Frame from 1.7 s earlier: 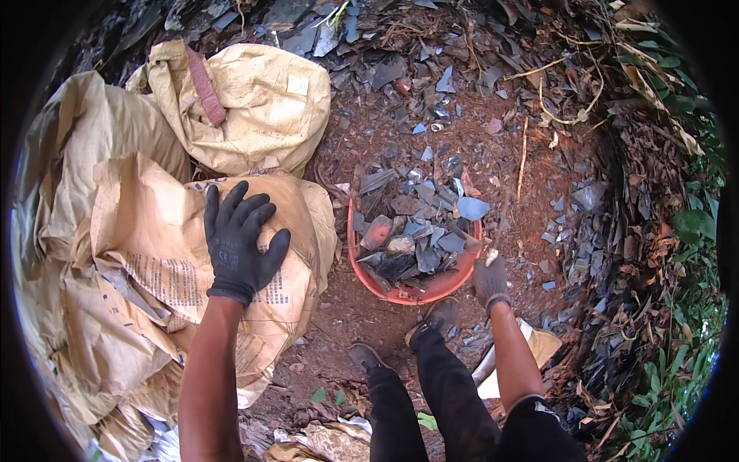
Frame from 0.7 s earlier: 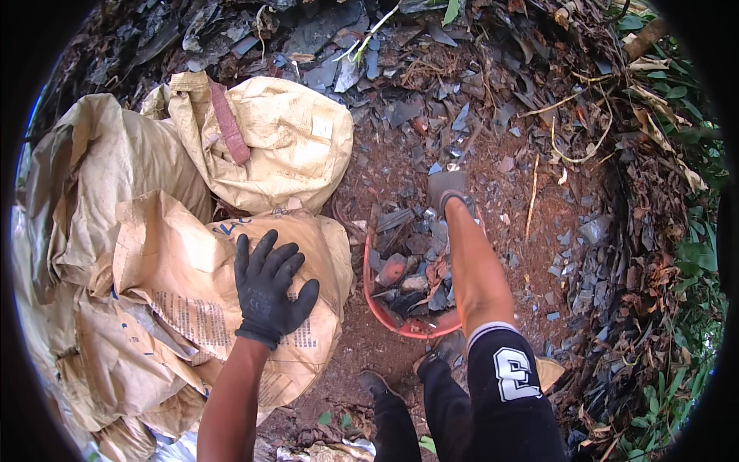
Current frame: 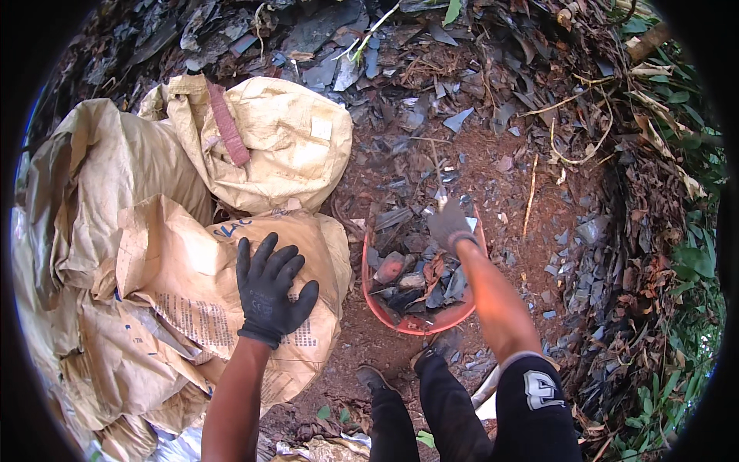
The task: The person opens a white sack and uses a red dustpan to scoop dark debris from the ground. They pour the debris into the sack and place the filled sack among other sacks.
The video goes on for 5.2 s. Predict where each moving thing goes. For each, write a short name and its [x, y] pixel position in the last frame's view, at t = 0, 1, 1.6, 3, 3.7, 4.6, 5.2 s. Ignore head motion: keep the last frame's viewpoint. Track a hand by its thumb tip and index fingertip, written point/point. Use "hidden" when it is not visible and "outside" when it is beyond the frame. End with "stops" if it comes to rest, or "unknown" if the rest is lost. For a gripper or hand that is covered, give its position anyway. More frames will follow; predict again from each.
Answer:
small hand rake with white handle: [439, 179] [429, 168] [452, 230] [447, 221] [458, 349] [454, 205] [530, 185]
right hand: [436, 216]/[440, 215] [427, 199]/[432, 197] [455, 276]/[463, 272] [433, 270]/[436, 257] [457, 406]/[467, 400] [484, 257]/[482, 252] [468, 201]/[474, 203]

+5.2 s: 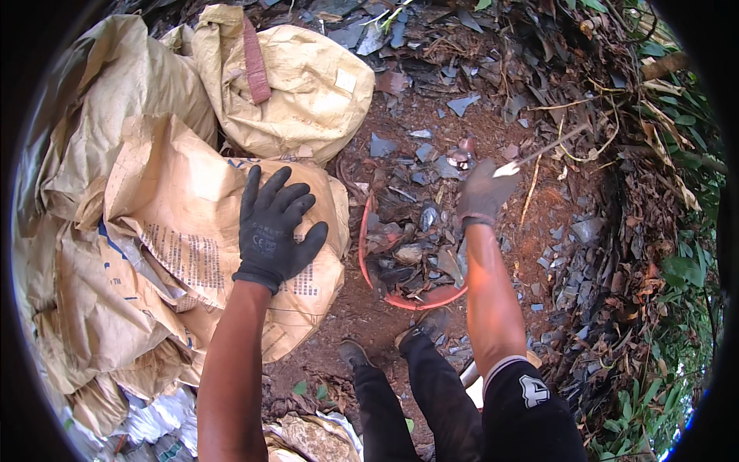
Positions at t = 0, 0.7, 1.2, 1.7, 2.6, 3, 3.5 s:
small hand rake with white handle: [540, 152] [439, 184] [455, 260] [451, 165] [455, 253] [476, 275] [422, 151]
right hand: [483, 160]/[486, 165] [454, 225]/[458, 216] [467, 310]/[476, 304] [460, 184]/[467, 182] [465, 306]/[470, 296] [467, 326]/[478, 316] [420, 201]/[424, 194]

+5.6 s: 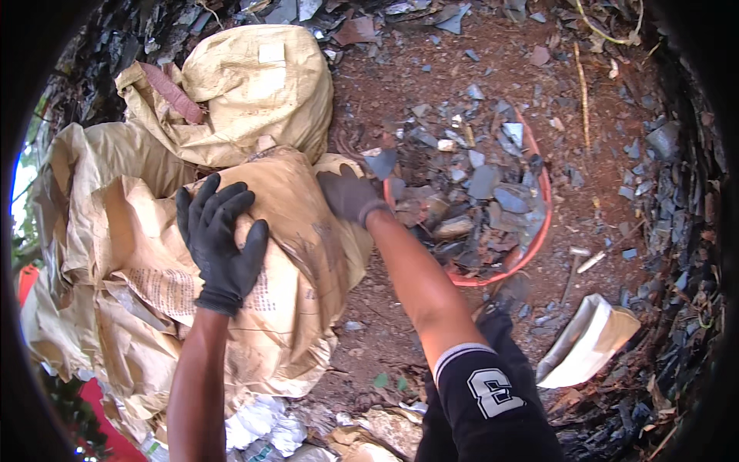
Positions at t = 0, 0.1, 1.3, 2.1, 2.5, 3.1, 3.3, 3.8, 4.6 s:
red plastic dustpan: [471, 208] [471, 208] [471, 208] [471, 208] [471, 208] [471, 208] [471, 208] [464, 212] [458, 275]
pile of dark debris shards: [464, 202] [464, 202] [464, 202] [464, 202] [464, 202] [464, 202] [464, 202] [461, 204] [460, 269]
left hand: [255, 221]/[247, 197] [251, 225]/[245, 200] [249, 238]/[240, 224] [251, 248]/[239, 235] [255, 244]/[245, 225] [433, 317]/[412, 301] [383, 344]/[356, 337] [448, 285]/[449, 280] [413, 329]/[411, 322]
right hand: [327, 182]/[329, 165] [321, 193]/[325, 177] [471, 319]/[425, 296] [436, 345]/[450, 335] [517, 317]/[500, 304] [526, 302]/[543, 285] [551, 296]/[571, 284] [520, 277]/[523, 272] [470, 345]/[475, 339]

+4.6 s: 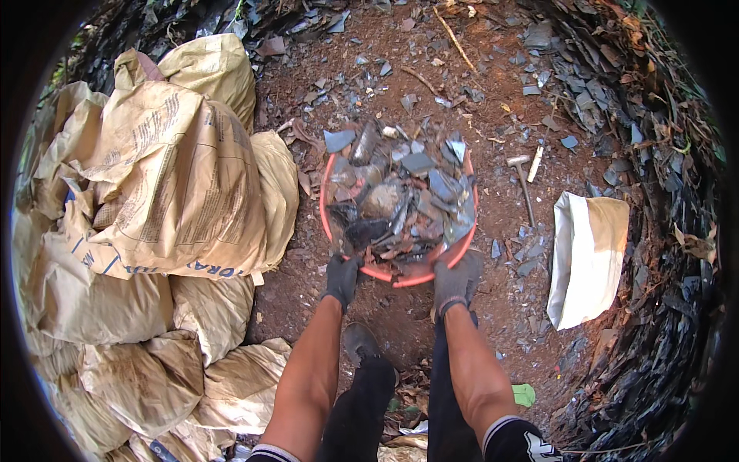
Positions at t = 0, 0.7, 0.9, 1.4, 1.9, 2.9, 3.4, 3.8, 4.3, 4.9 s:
red plastic dustpan: [398, 208] [390, 265] [392, 267] [394, 275] [393, 283] [391, 281] [398, 277] [393, 279] [389, 273] [389, 272]
tan sack with white folded rim: [589, 256] [589, 256] [589, 256] [590, 250] [503, 196] [413, 165] [445, 170] [458, 174] [459, 182] [447, 183]
pile of dark debris shards: [397, 200] [390, 258] [391, 261] [393, 268] [389, 278] [386, 282] [395, 279] [391, 281] [385, 275] [389, 266]
left hand: [356, 261]/[351, 254] [338, 311]/[348, 313] [331, 311]/[341, 319] [328, 304]/[347, 319] [318, 313]/[331, 323] [313, 324]/[331, 331] [319, 320]/[333, 329] [319, 319]/[334, 325] [322, 315]/[338, 325] [367, 191]/[358, 160]
right hand: [436, 264]/[442, 261] [401, 337]/[403, 335] [477, 314]/[489, 311] [563, 263]/[581, 253] [481, 237]/[491, 219] [368, 249]/[354, 224] [457, 286]/[466, 243] [460, 287]/[462, 264] [439, 301]/[452, 273] [498, 244]/[487, 246]

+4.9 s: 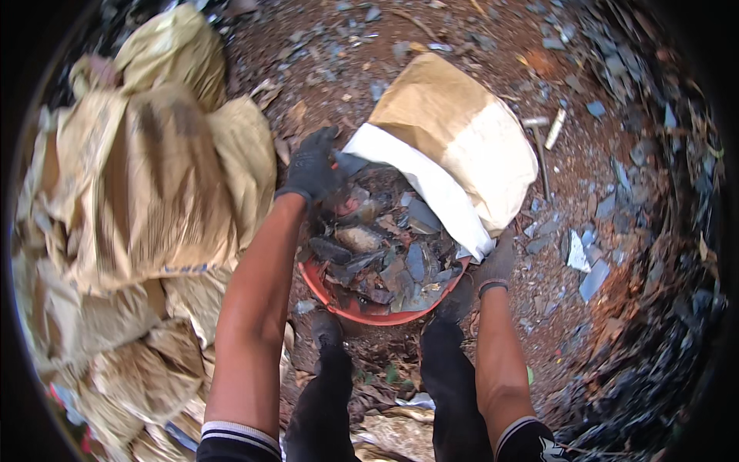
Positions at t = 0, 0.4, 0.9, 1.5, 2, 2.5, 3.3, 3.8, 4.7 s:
red plastic dustpan: [385, 245] [371, 249] [348, 267] [346, 264] [345, 273] [341, 360] [370, 300] [338, 360] [357, 333]
tan sack with white folded rim: [453, 144] [451, 140] [416, 174] [426, 173] [429, 174] [423, 239] [469, 193] [459, 200] [413, 246]
pile of dark debris shards: [383, 240] [387, 230] [362, 260] [376, 261] [381, 269] [383, 336] [442, 244] [433, 256] [394, 304]
left hand: [346, 167]/[334, 128] [392, 119]/[389, 121] [336, 163]/[335, 156] [326, 196]/[329, 183] [332, 204]/[334, 196] [317, 260]/[313, 260] [331, 213]/[334, 210] [324, 236]/[325, 234] [291, 271]/[302, 270]
right hand: [508, 230]/[496, 228] [503, 222]/[496, 210] [455, 261]/[441, 256] [439, 273]/[447, 265] [453, 277]/[446, 270] [473, 334]/[467, 329] [514, 286]/[512, 287] [516, 295]/[515, 295] outside/[486, 440]

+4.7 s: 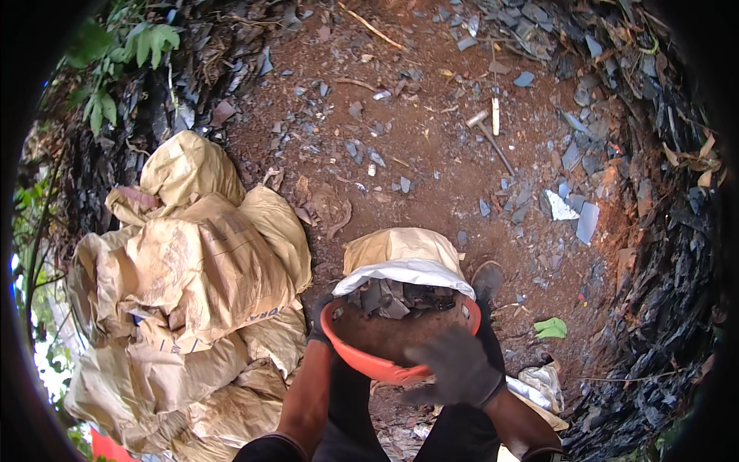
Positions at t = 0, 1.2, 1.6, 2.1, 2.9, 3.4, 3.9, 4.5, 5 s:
red plastic dustpan: [400, 331] [395, 41] [445, 159] stops
tan sack with white folded rim: [402, 261] [401, 323] [401, 323] [396, 335] [371, 445] [411, 410] [414, 421] [423, 419] [395, 447]
pile of dark debris shards: [398, 298] [400, 333] [400, 333] [397, 342] [364, 450] [404, 413] [411, 425] [416, 421] hidden
left hand: [336, 296]/[343, 294] outside outside [359, 358]/[355, 351] [361, 415]/[370, 406] [398, 416]/[401, 411] [407, 433]/[405, 435] [398, 412]/[402, 404] outside/[392, 461]
right hand: [410, 374]/[424, 344] [540, 166]/[516, 149] [489, 296]/[494, 285] [443, 333]/[434, 330] [400, 461]/[397, 450] [436, 418]/[434, 406] [452, 412]/[456, 405] [444, 429]/[445, 417] [429, 441]/[426, 432]

